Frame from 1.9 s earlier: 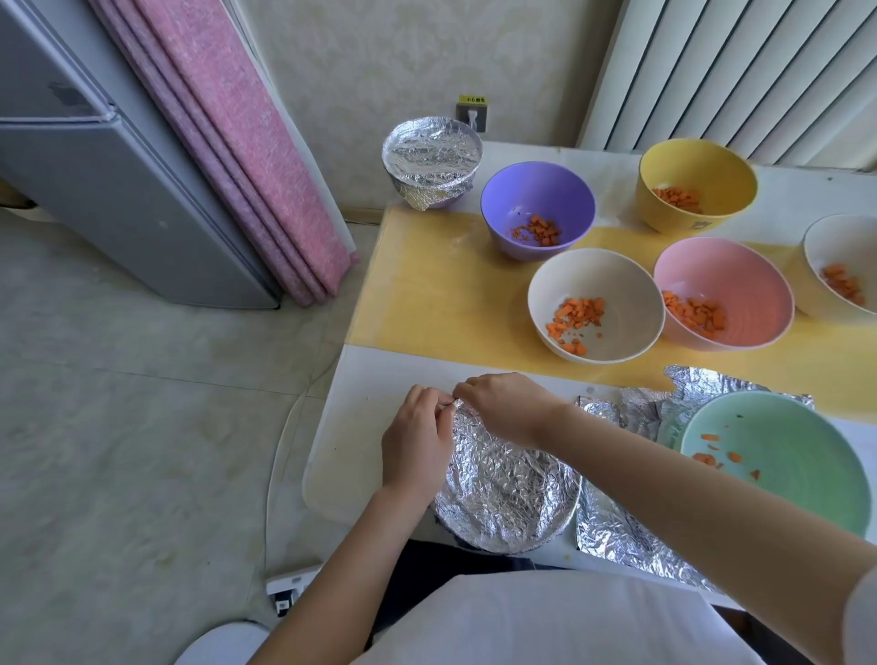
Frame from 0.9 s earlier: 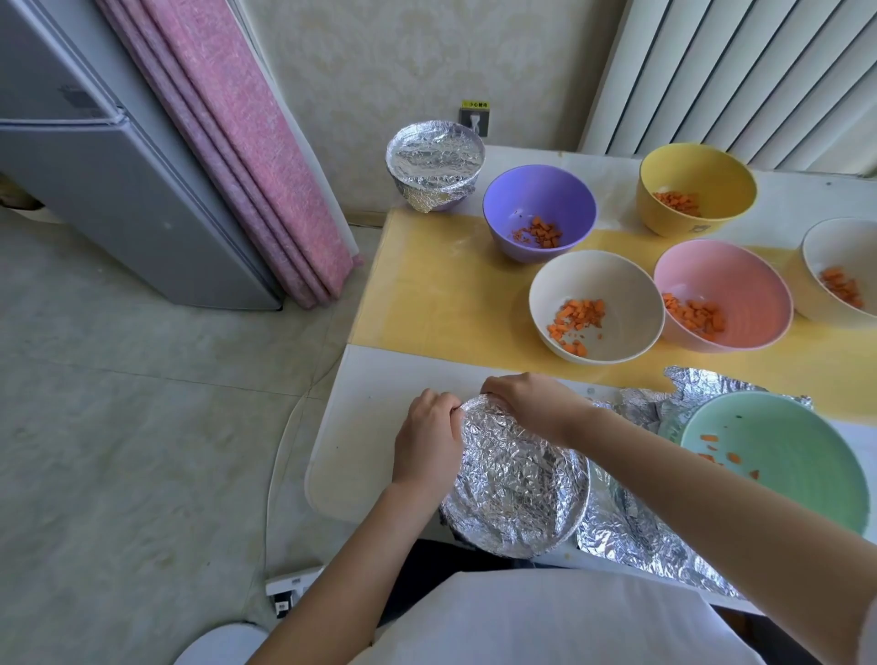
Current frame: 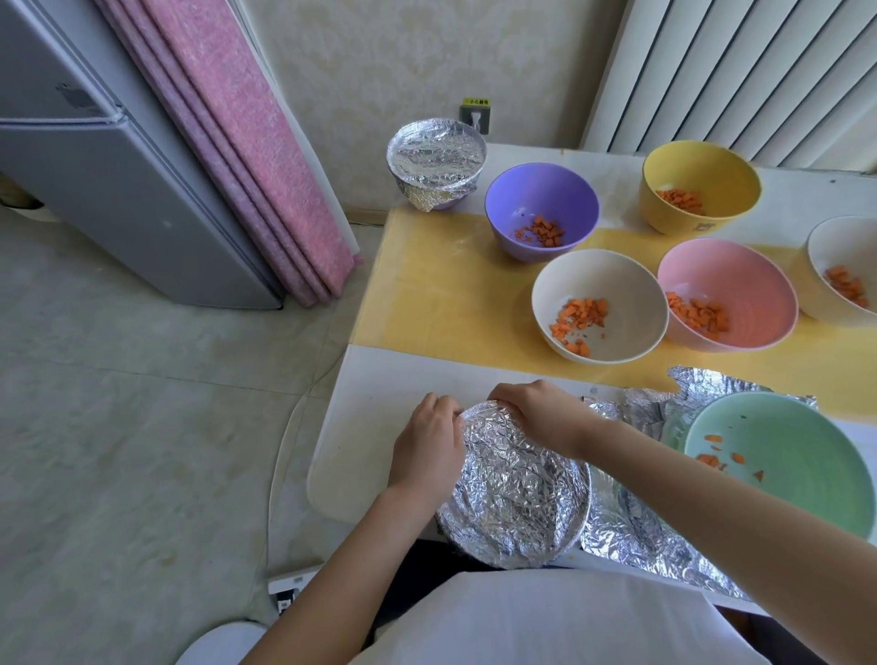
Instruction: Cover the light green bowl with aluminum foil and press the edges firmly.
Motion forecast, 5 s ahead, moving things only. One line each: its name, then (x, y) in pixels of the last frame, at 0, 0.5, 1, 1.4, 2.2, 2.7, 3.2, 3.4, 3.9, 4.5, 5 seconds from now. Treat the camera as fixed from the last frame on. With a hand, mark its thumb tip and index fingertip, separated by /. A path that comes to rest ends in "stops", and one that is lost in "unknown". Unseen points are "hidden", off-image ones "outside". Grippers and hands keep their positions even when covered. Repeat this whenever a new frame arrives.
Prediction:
left hand: (458, 407)/(459, 407) (469, 403)/(466, 413) (457, 407)/(455, 414) (452, 411)/(460, 405) (465, 411)/(465, 415) (467, 412)/(465, 415) (472, 407)/(477, 412) (470, 406)/(476, 413) (466, 411)/(471, 417) stops
right hand: (507, 398)/(491, 402) (512, 406)/(479, 403) (498, 406)/(466, 399) (503, 406)/(468, 395) (514, 404)/(488, 407) (502, 409)/(484, 416) (510, 403)/(485, 403) (498, 398)/(479, 397) (514, 404)/(486, 402) (495, 402)/(478, 402) (505, 391)/(494, 402)

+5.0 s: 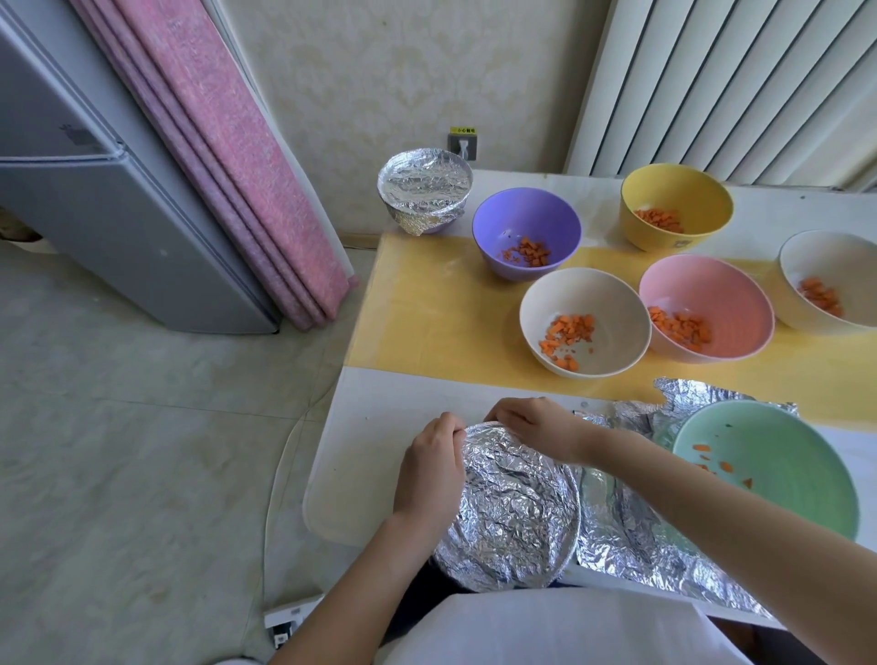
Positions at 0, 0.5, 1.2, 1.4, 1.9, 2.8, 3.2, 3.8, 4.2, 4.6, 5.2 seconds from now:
left hand: (456, 424)/(460, 437) (461, 424)/(464, 432) (455, 425)/(455, 437) (457, 424)/(459, 433) (464, 426)/(464, 438) (463, 418)/(471, 412) (448, 421)/(460, 414) (452, 426)/(455, 432) (453, 425)/(455, 431) (448, 422)/(454, 432) (443, 423)/(457, 419)
right hand: (495, 408)/(485, 418) (484, 419)/(488, 432) (479, 406)/(496, 429) (479, 413)/(510, 439) (491, 419)/(480, 424) (491, 413)/(473, 412) (511, 413)/(487, 411) (515, 423)/(477, 417) (499, 419)/(471, 422) (480, 414)/(463, 416) (486, 409)/(472, 404)

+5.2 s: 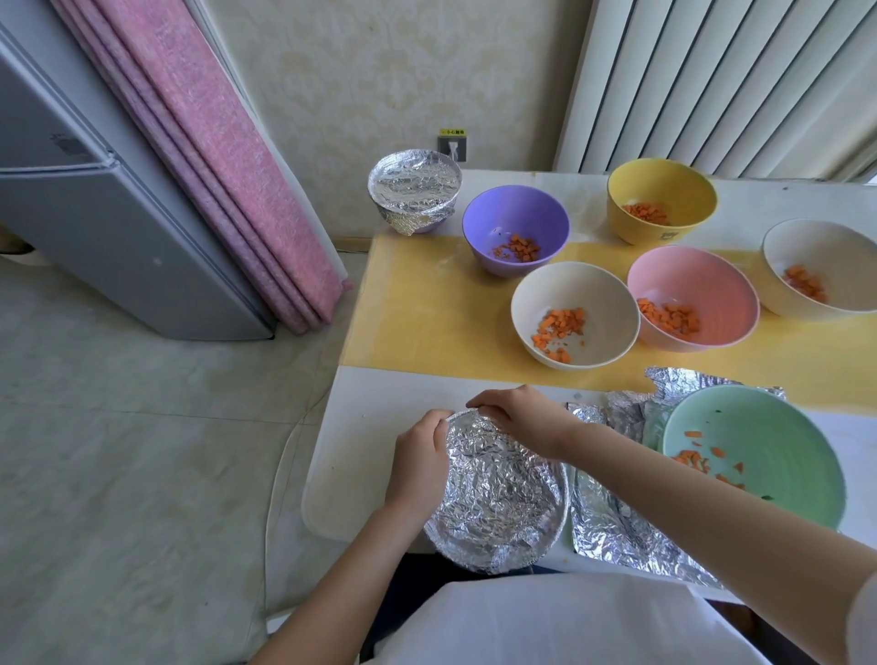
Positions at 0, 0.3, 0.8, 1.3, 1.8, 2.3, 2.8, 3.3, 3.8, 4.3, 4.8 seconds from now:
foil-covered bowl: (496, 492) (497, 495) (499, 498) (506, 501) (511, 500) (508, 495) (516, 493) (521, 496) (539, 497) (534, 493) (530, 497)
left hand: (438, 417)/(452, 413) (436, 419)/(448, 429) (438, 426)/(447, 417) (445, 431)/(445, 437) (455, 427)/(453, 434) (450, 428)/(449, 436) (461, 419)/(465, 445) (464, 424)/(467, 437) (491, 419)/(492, 434) (476, 424)/(474, 435) (468, 428)/(467, 437)
right hand: (481, 402)/(467, 398) (485, 403)/(476, 410) (490, 409)/(465, 408) (487, 412)/(462, 414) (478, 412)/(468, 421) (498, 408)/(476, 406) (500, 402)/(480, 401) (495, 407)/(480, 413) (502, 401)/(502, 422) (513, 401)/(497, 400) (513, 410)/(479, 412)

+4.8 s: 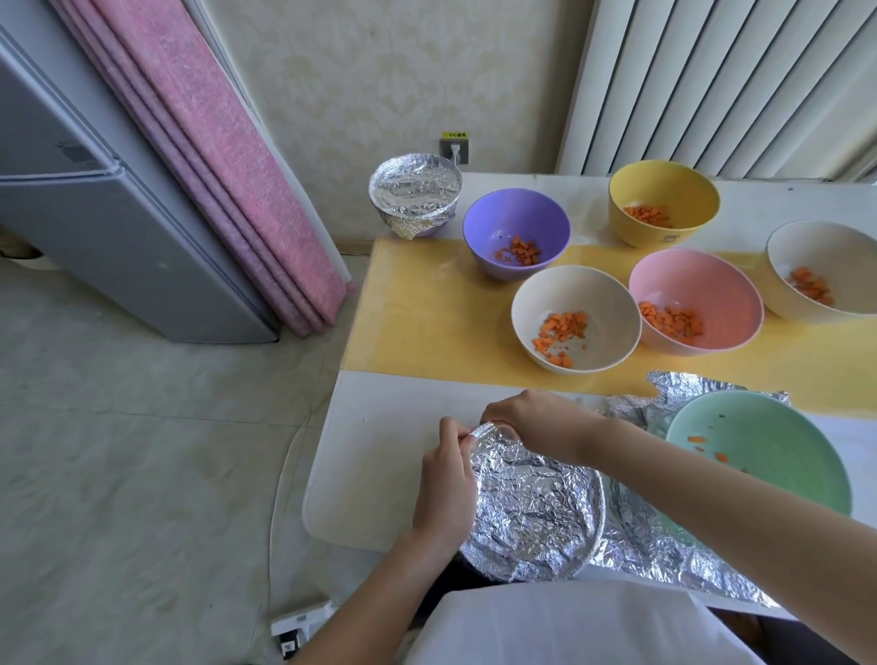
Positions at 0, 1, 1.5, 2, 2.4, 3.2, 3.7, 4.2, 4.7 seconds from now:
left hand: (468, 434)/(467, 443) (468, 418)/(474, 426) (470, 423)/(474, 424) (465, 427)/(468, 437) (456, 433)/(457, 447) (452, 434)/(457, 448) (449, 431)/(457, 443) (446, 429)/(453, 440) (451, 431)/(465, 428)
right hand: (513, 415)/(480, 417) (518, 413)/(484, 402) (518, 423)/(480, 418) (504, 418)/(475, 419) (502, 415)/(484, 418) (512, 407)/(513, 421) (517, 413)/(499, 416) (503, 417)/(471, 411) (503, 417)/(465, 410)

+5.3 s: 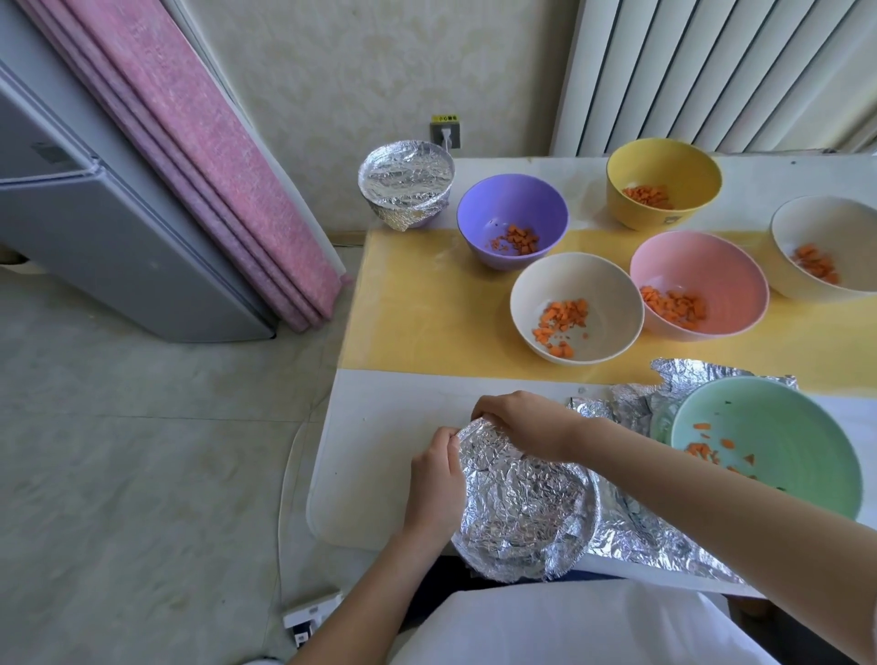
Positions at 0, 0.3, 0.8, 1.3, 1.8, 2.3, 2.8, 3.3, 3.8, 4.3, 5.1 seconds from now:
foil-covered bowl: (525, 500) (522, 498) (498, 494) (505, 498) (509, 501) (519, 498) (510, 477) (507, 485) stops
left hand: (449, 435)/(461, 445) (446, 438)/(459, 450) (429, 429)/(445, 415) (439, 431)/(454, 420) (437, 438)/(451, 435) (462, 427)/(465, 430) (477, 411)/(481, 411) (487, 423)/(477, 424) (487, 421)/(486, 418) (497, 430)/(484, 433) (483, 423)/(469, 418)
right hand: (490, 413)/(471, 413) (503, 408)/(486, 411) (498, 403)/(496, 416) (492, 408)/(473, 411) (480, 411)/(468, 416) (504, 407)/(476, 407) (505, 393)/(489, 388) (505, 413)/(489, 404) (518, 420)/(484, 411) (509, 419)/(488, 415) (506, 422)/(483, 403)

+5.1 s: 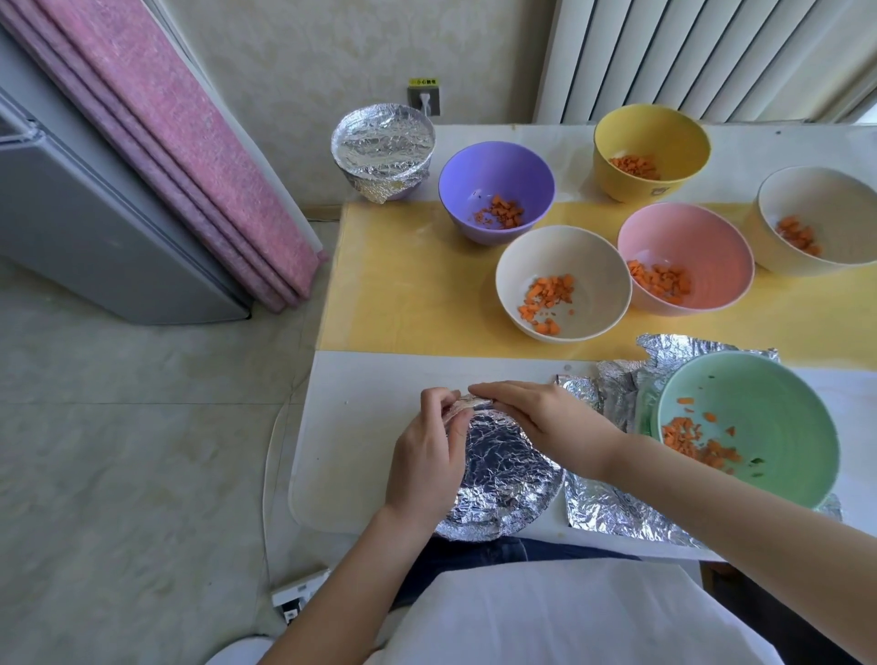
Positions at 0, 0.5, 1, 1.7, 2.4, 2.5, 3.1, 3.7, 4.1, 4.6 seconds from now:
foil-covered bowl: (495, 469) (493, 462) (494, 474) (501, 477) (510, 468) (516, 468) (494, 458) (498, 470) stops
left hand: (470, 405)/(455, 401) (433, 396)/(442, 390) (431, 404)/(435, 437) (432, 416)/(447, 436) (433, 420)/(452, 438) (437, 422)/(454, 435) (416, 423)/(412, 399) (437, 394)/(449, 387) (440, 395)/(442, 400) (442, 395)/(455, 400)
right hand: (494, 403)/(469, 384) (468, 379)/(449, 375) (465, 387)/(467, 400) (473, 393)/(444, 391) (486, 385)/(459, 385) (494, 384)/(467, 385) (480, 369)/(467, 368) (473, 377)/(458, 385) (469, 380)/(457, 386) (478, 384)/(468, 387)

